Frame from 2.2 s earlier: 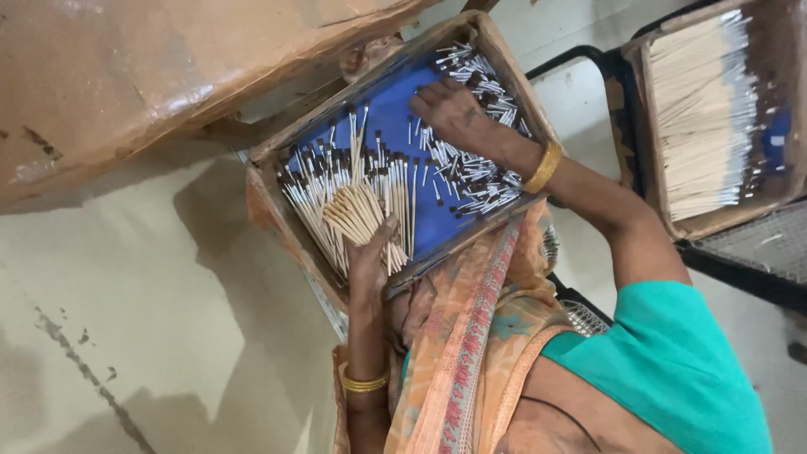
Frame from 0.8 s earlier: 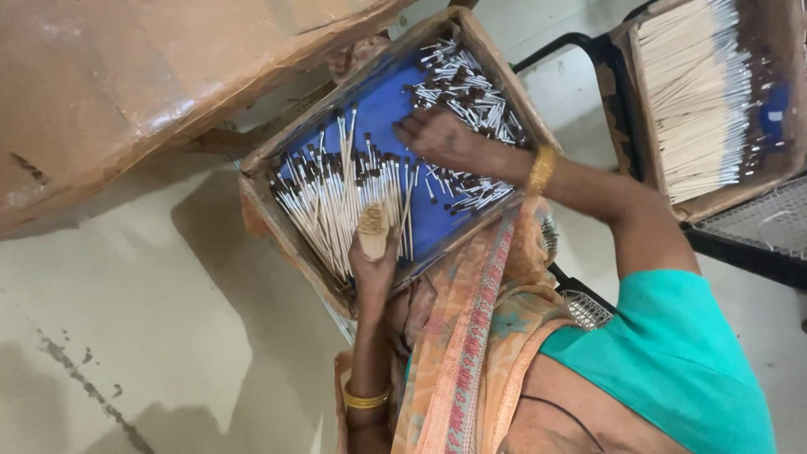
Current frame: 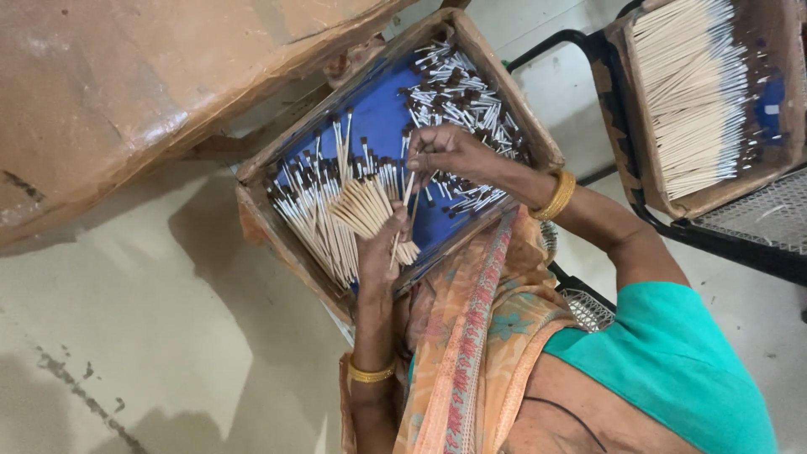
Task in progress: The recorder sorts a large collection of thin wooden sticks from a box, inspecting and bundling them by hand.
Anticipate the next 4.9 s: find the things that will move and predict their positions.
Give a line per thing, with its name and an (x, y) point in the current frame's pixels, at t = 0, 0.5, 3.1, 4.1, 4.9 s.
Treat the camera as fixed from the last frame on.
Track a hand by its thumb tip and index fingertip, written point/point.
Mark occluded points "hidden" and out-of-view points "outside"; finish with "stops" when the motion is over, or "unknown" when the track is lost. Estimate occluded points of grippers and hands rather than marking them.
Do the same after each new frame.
bundle of thin wooden sticks: (371, 217) (344, 234) hidden (385, 205) (361, 221)
left hand: (401, 216)/(402, 207) (373, 236)/(368, 232) unknown
right hand: (412, 163)/(411, 168) (415, 63)/(401, 48) (433, 83)/(435, 67) (432, 136)/(430, 140) (425, 82)/(409, 67)

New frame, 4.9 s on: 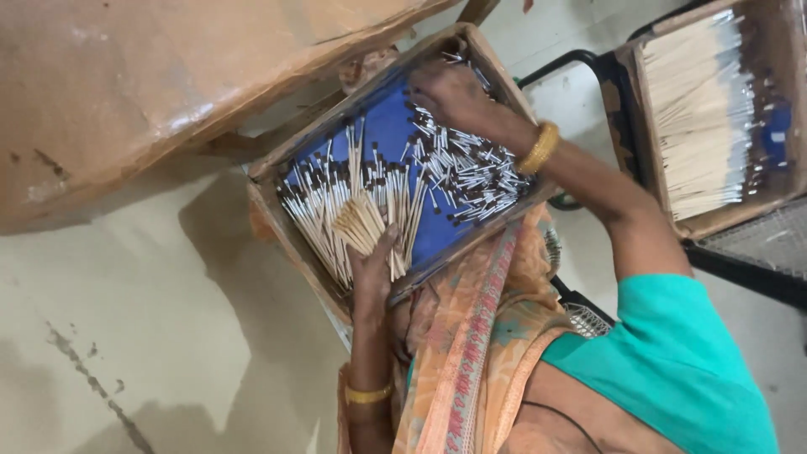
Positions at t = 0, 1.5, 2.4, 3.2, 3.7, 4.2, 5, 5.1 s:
bundle of thin wooden sticks: (363, 227) (383, 209) (364, 224) (396, 229) (363, 227) (382, 209) (380, 219) (380, 221)
left hand: (393, 225)/(386, 217) (410, 208)/(414, 200) (397, 220)/(385, 220) (401, 232)/(394, 222) (397, 224)/(382, 212) (410, 209)/(415, 198) (412, 218)/(412, 209) (414, 219)/(411, 210)
right hand: (431, 94)/(416, 80) (431, 135)/(430, 138) (410, 143)/(410, 145) (416, 149)/(416, 153) (439, 64)/(436, 49) (437, 130)/(434, 132) (431, 158)/(430, 162) (428, 161)/(429, 167)

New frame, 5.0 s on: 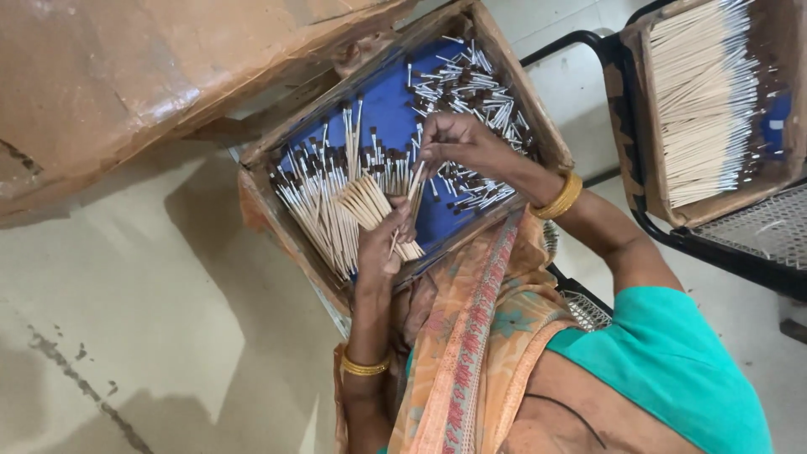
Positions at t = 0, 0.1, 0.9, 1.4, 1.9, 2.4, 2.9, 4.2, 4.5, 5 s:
bundle of thin wooden sticks: (372, 212) (372, 214) (374, 207) (385, 223) (371, 222) (376, 200) (379, 219) (355, 227) (365, 208) (401, 216)
left hand: (405, 210)/(405, 201) (407, 212)/(404, 202) (402, 209)/(408, 208) (395, 225)/(389, 214) (389, 228)/(378, 225) (402, 199)/(406, 190) (394, 222)/(387, 212) (378, 229)/(370, 223) (394, 202)/(399, 196) (400, 217)/(394, 206)
right hand: (425, 149)/(424, 153) (422, 152)/(423, 159) (429, 128)/(425, 132) (431, 114)/(429, 116) (431, 85)/(428, 75) (424, 125)/(423, 128) (415, 101)/(410, 89) (435, 61)/(423, 46) (422, 111)/(420, 111) (426, 116)/(423, 120)

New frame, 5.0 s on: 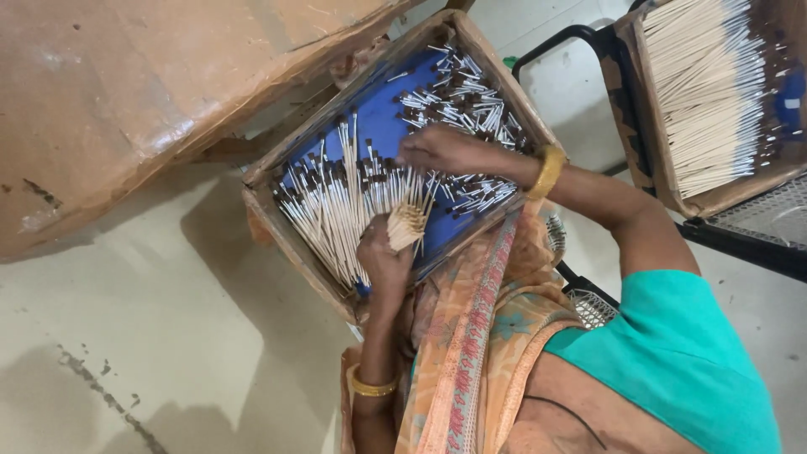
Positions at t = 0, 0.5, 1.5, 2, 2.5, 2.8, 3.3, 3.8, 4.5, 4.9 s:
bundle of thin wooden sticks: (405, 227) (362, 227) (360, 236) (384, 217) (363, 254) (365, 226) (385, 200) (370, 205) (342, 234) (371, 218)
left hand: (404, 228)/(397, 217) (390, 222)/(369, 218) (387, 237)/(361, 232) (414, 215)/(414, 209) (384, 252)/(374, 253) (394, 226)/(387, 214) (409, 203)/(418, 190) (404, 202)/(399, 190) (371, 226)/(357, 213) (397, 216)/(403, 206)
right hand: (425, 128)/(422, 132) (407, 105)/(409, 98) (429, 84)/(430, 71) (425, 160)/(423, 162) (441, 84)/(435, 82) (430, 86)/(435, 82) (440, 115)/(438, 119) (416, 139)/(416, 143) (393, 161)/(392, 153) (414, 151)/(412, 155)

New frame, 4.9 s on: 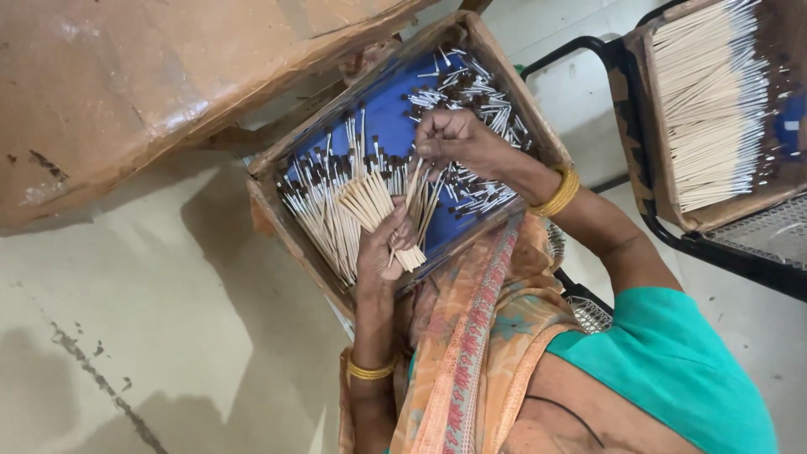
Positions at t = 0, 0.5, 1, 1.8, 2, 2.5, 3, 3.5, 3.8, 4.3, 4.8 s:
bundle of thin wooden sticks: (375, 211) (367, 227) (374, 207) (374, 226) (367, 222) (359, 221) (375, 203) (379, 228) (358, 226) (383, 198) (378, 230)
left hand: (401, 210)/(408, 200) (391, 233)/(387, 225) (401, 204)/(405, 195) (393, 231)/(377, 220) (386, 225)/(353, 215) (384, 224)/(363, 212) (396, 200)/(403, 187) (393, 231)/(389, 216) (380, 225)/(379, 225) (409, 199)/(416, 190) (397, 232)/(385, 219)
right hand: (422, 144)/(420, 148) (430, 80)/(422, 66) (424, 124)/(420, 130) (424, 75)/(421, 48) (427, 84)/(423, 52) (439, 53)/(433, 46) (423, 134)/(417, 137) (426, 101)/(421, 93) (424, 70)/(416, 53) (436, 136)/(431, 140) (443, 92)/(446, 81)

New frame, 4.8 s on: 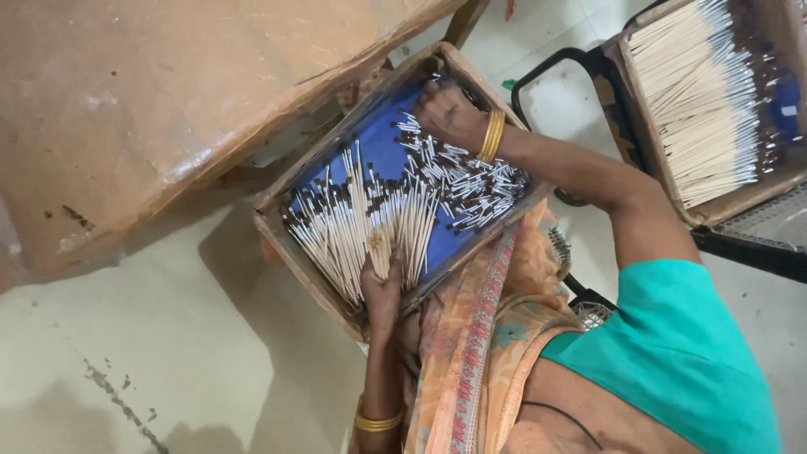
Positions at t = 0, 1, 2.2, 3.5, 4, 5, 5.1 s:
bundle of thin wooden sticks: (380, 252) (378, 227) (365, 201) (382, 216) (385, 219) (363, 222) (364, 223)
left hand: (398, 253)/(385, 241) (410, 222)/(407, 216) (388, 197)/(394, 185) (383, 222)/(381, 210) (389, 234)/(375, 215) (386, 222)/(387, 205) (389, 222)/(394, 203)
right hand: (431, 114)/(433, 103) (418, 174)/(416, 178) (409, 134)/(403, 133) (414, 152)/(408, 141) (433, 88)/(435, 82) (408, 138)/(407, 137) (406, 145)/(403, 145)

